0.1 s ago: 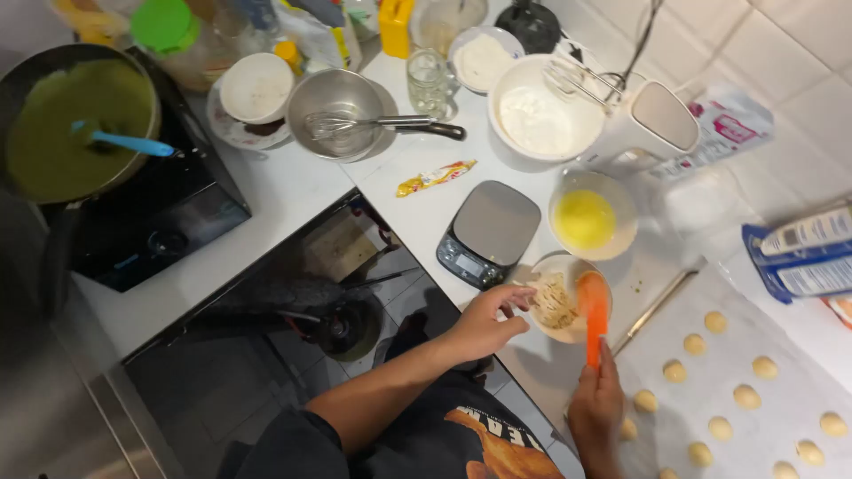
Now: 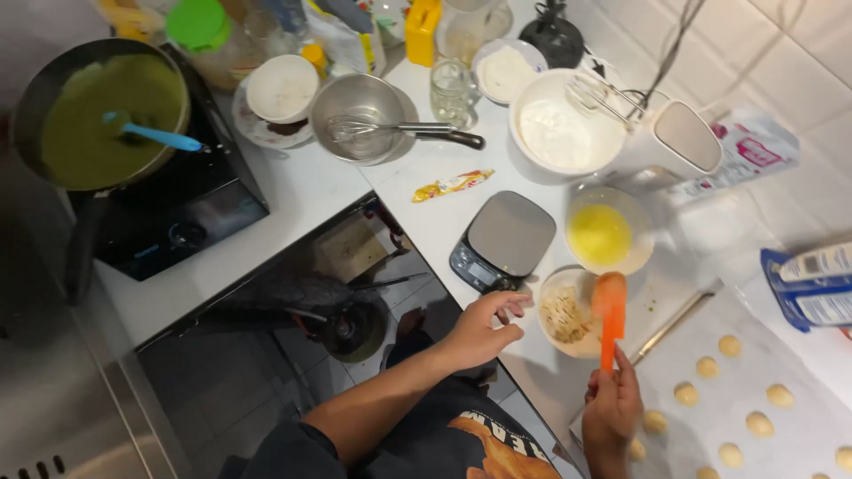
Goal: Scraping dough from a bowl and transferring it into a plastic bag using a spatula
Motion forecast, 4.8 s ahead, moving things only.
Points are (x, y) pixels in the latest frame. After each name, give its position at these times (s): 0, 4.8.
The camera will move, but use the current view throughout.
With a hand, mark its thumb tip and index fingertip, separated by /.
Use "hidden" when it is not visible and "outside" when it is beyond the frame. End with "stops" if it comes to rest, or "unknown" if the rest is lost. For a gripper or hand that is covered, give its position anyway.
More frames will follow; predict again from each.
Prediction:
right hand: (603, 367)/(610, 343) outside

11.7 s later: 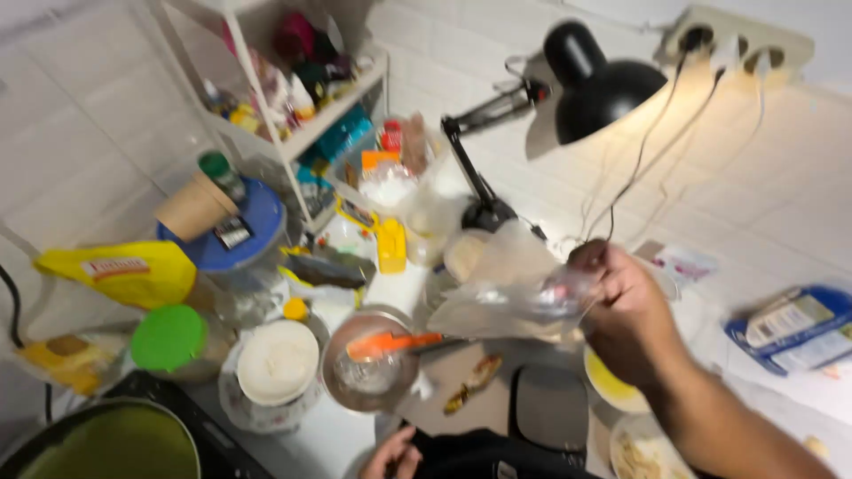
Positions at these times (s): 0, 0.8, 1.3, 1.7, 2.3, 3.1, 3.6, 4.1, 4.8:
clear plastic glove: (513, 295) outside outside outside outside outside outside outside outside
left hand: (420, 446)/(412, 424) (542, 390)/(540, 343) (376, 87)/(368, 78) unknown
right hand: (567, 291)/(563, 277) outside outside outside outside outside outside outside outside

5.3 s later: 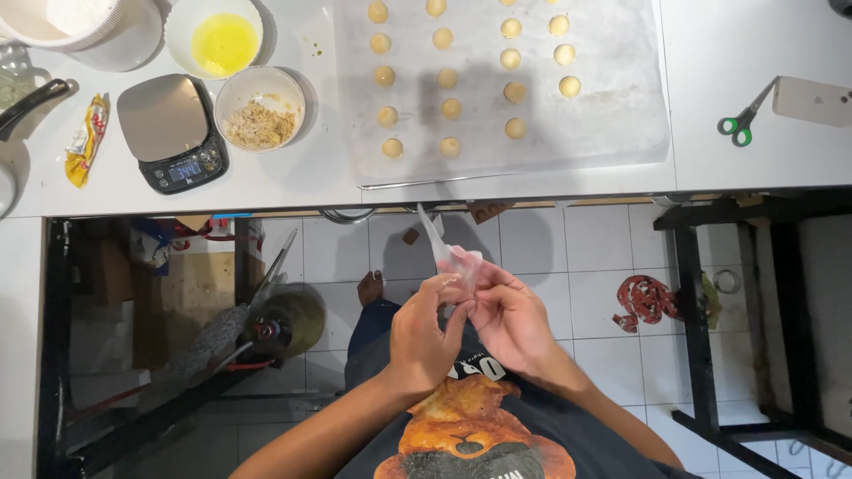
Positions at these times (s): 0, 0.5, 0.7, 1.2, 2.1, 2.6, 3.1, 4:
clear plastic glove: (450, 259) (444, 263) (457, 261) (499, 255) (536, 243) (543, 242) (531, 207) (459, 180)
left hand: (472, 301)/(460, 286) (464, 302)/(457, 299) (477, 313)/(475, 312) (472, 318)/(483, 325) (496, 312)/(500, 334) (501, 300)/(500, 329) (491, 306)/(459, 294) (542, 241)/(538, 181)
right hand: (474, 282)/(476, 260) (468, 288)/(466, 269) (493, 267)/(460, 279) (540, 264)/(507, 256) (606, 253)/(529, 177) (612, 244)/(513, 157) (448, 221)/(471, 144) (413, 250)/(405, 185)

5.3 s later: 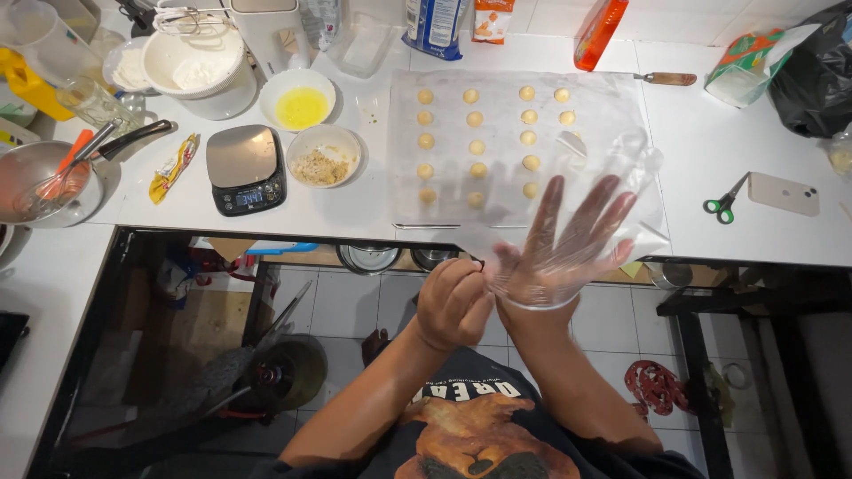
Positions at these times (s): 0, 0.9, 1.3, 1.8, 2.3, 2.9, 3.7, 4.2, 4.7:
clear plastic glove: (566, 237) (528, 211) (508, 250) (661, 173) (699, 122) (609, 134) (597, 158) (562, 178) (547, 100)
left hand: (482, 281)/(483, 297) (483, 249)/(481, 244) (469, 255)/(451, 252) (540, 203)/(532, 169) (574, 181)/(582, 155) (503, 178)/(480, 144) (514, 210)/(500, 225) (493, 205)/(448, 168) (491, 188)/(493, 192)
right hand: (494, 237)/(559, 188) (503, 228)/(499, 191) (490, 234)/(494, 165) (687, 315)/(804, 102) (785, 200)/(760, 9) (750, 153)/(708, 17) (693, 122)/(691, 18) (727, 195)/(647, 40) (548, 83)/(570, 9)

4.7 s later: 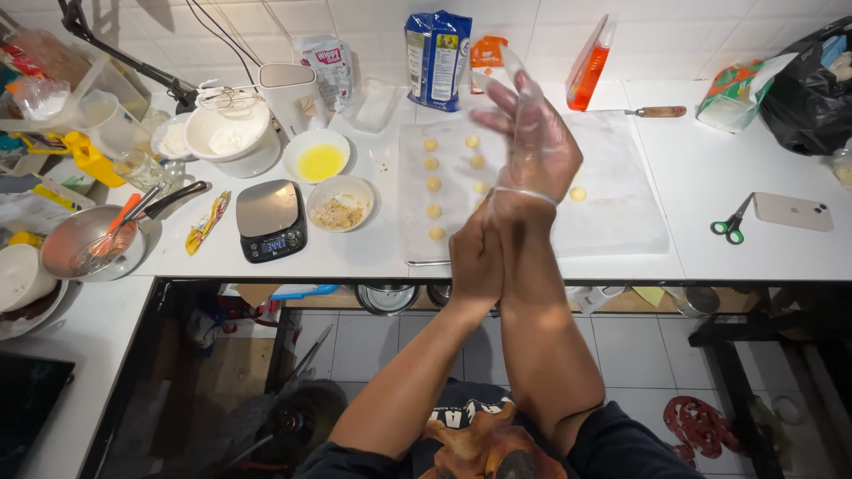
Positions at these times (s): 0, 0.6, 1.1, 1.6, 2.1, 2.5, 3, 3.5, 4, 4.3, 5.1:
clear plastic glove: (530, 140) (471, 193) (471, 202) (413, 195) (370, 183) (345, 227) (351, 233) (357, 235) (342, 199) (342, 231) (368, 239)
left hand: (490, 219)/(493, 223) (452, 249)/(426, 222) (443, 299)/(448, 296) (405, 255)/(392, 255) (311, 232)/(305, 224) (283, 211)/(298, 225) (289, 212)/(303, 228) (282, 200)/(298, 222) (277, 199)/(296, 219) (277, 202)/(293, 215) (274, 190)/(293, 211)
right hand: (523, 126)/(540, 65) (433, 181)/(458, 124) (444, 172)/(454, 137) (381, 169)/(395, 135) (340, 171)/(340, 164) (315, 233)/(329, 212) (331, 227)/(343, 238) (335, 237)/(350, 242) (318, 200)/(326, 195) (305, 245)/(328, 221) (341, 238)/(360, 245)

